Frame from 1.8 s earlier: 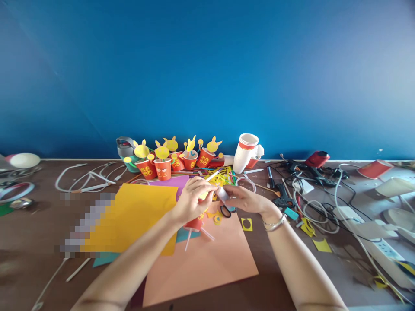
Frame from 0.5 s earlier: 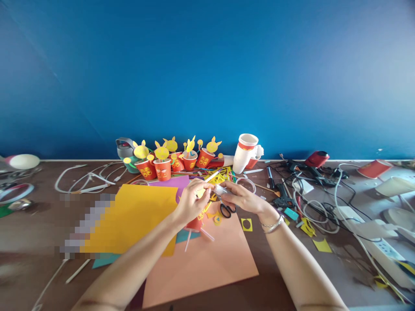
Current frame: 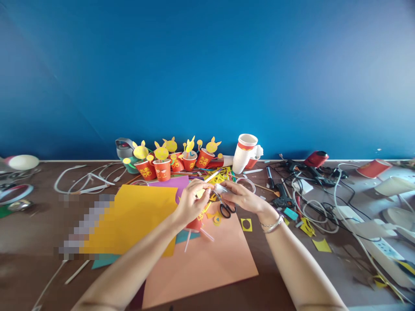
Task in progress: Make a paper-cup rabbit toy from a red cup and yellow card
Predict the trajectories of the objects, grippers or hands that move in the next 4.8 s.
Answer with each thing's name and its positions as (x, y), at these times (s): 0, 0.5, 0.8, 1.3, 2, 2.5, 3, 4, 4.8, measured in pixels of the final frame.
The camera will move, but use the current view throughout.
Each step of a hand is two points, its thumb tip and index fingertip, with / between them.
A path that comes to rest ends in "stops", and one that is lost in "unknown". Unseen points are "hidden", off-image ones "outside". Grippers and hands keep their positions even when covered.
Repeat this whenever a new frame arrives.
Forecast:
glue stick with teal base: (224, 191) (223, 188) (226, 183) (225, 191) (229, 199) stops
right hand: (221, 193)/(219, 193) (221, 190)/(222, 193) (224, 186)/(223, 187) (221, 195)/(220, 193) (221, 193)/(223, 200) (222, 189)/(229, 199) (220, 190)/(231, 197) (221, 191)/(221, 198) (221, 191)/(222, 199)

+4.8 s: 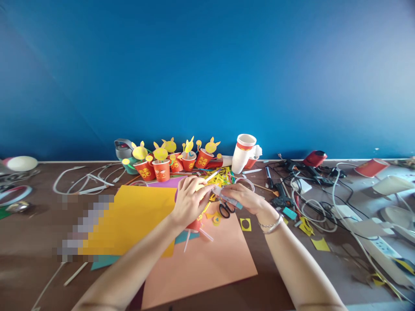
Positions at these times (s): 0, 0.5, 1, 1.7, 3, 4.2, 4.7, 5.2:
glue stick with teal base: (228, 198) (228, 198) (229, 198) (231, 198) (233, 199) (231, 197) (223, 196) (221, 191)
left hand: (207, 191)/(215, 186) (209, 187)/(214, 188) (209, 188)/(214, 189) (205, 184)/(210, 188) (211, 194)/(214, 198) (209, 188)/(213, 190) (202, 181)/(208, 181) (205, 187)/(211, 183)
right hand: (220, 191)/(221, 199) (220, 191)/(220, 197) (222, 192)/(221, 199) (225, 187)/(223, 201) (230, 190)/(222, 203) (227, 187)/(220, 201) (217, 193)/(215, 195) (215, 192)/(212, 190)

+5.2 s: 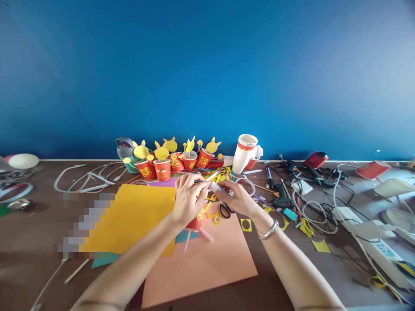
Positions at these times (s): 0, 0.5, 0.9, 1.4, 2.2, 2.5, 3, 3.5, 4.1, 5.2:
glue stick with teal base: (221, 191) (220, 189) (222, 186) (220, 189) (218, 188) (218, 187) (219, 188) (218, 188) (232, 186) (245, 203)
right hand: (216, 192)/(213, 190) (215, 191)/(213, 187) (217, 188)/(214, 186) (215, 191)/(212, 185) (215, 191)/(210, 186) (215, 190)/(211, 186) (215, 189)/(210, 188) (215, 190)/(211, 189) (231, 185)/(232, 186) (234, 182)/(237, 183)

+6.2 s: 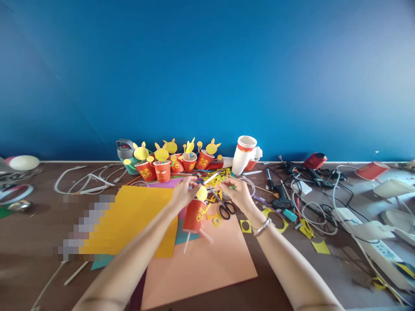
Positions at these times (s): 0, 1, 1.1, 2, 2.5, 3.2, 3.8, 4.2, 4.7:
red paper-cup rabbit with straws: (194, 216) (201, 225) (201, 225) (202, 226) (204, 228) (205, 222) (206, 221) (209, 216) (189, 232)
left hand: (200, 184)/(197, 179) (217, 195)/(213, 187) (217, 196)/(214, 188) (217, 194)/(214, 197) (219, 196)/(215, 198) (214, 189)/(212, 193) (211, 187)/(210, 192) (195, 174)/(205, 176) (200, 176)/(200, 177)
right hand: (221, 184)/(219, 187) (217, 187)/(216, 189) (217, 187)/(217, 189) (218, 193)/(215, 185) (219, 193)/(215, 182) (219, 193)/(218, 196) (217, 194)/(219, 199) (219, 189)/(222, 194) (209, 193)/(206, 199)

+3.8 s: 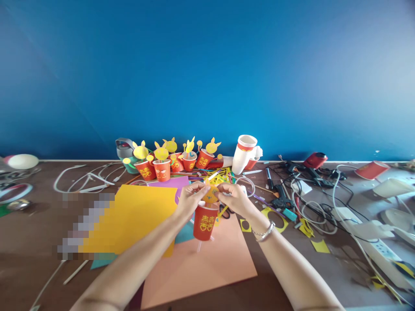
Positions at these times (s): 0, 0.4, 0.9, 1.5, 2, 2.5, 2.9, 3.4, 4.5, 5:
red paper-cup rabbit with straws: (206, 220) (208, 216) (187, 232) stops
small yellow card ear: hidden hidden hidden (209, 216) hidden hidden hidden hidden hidden (207, 202)
left hand: (211, 187)/(210, 191) (195, 173)/(204, 176) (199, 175)/(199, 176) (200, 177)/(195, 183) (201, 178)/(196, 180) (199, 175)/(201, 175) (199, 179)/(197, 169) (198, 179)/(197, 172) (191, 171)/(189, 170) (197, 176)/(198, 176)
right hand: (216, 193)/(218, 198) (218, 189)/(221, 194) (208, 193)/(205, 198) (218, 211)/(214, 211) (213, 215)/(211, 217) (214, 215)/(210, 216) (211, 216)/(207, 213) (217, 217)/(211, 213) (211, 217)/(208, 216) (209, 204)/(207, 205)

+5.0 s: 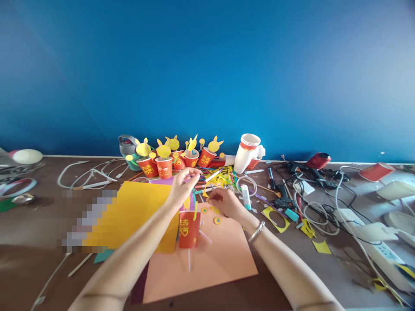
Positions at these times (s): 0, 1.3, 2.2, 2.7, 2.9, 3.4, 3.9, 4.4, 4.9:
glue stick with teal base: (246, 198) (221, 188) (222, 189) (222, 189) (224, 186) (221, 189) (221, 189) (245, 195) (247, 202)
small yellow card ear: (209, 200) (206, 184) (212, 191) (213, 192) (214, 191) (209, 184) (208, 183) (207, 182) (210, 186)
left hand: (200, 174)/(201, 174) (206, 181)/(205, 184) (209, 188)/(211, 192) (210, 190)/(212, 193) (210, 189)/(212, 193) (207, 184)/(206, 186) (209, 189)/(211, 192) (206, 182)/(204, 184) (210, 186)/(208, 186)
right hand: (211, 202)/(209, 203) (218, 193)/(218, 194) (217, 191)/(214, 192) (218, 191)/(216, 193) (221, 187)/(220, 189) (218, 192)/(213, 186) (218, 192)/(213, 188) (242, 191)/(241, 188) (238, 186)/(240, 186)

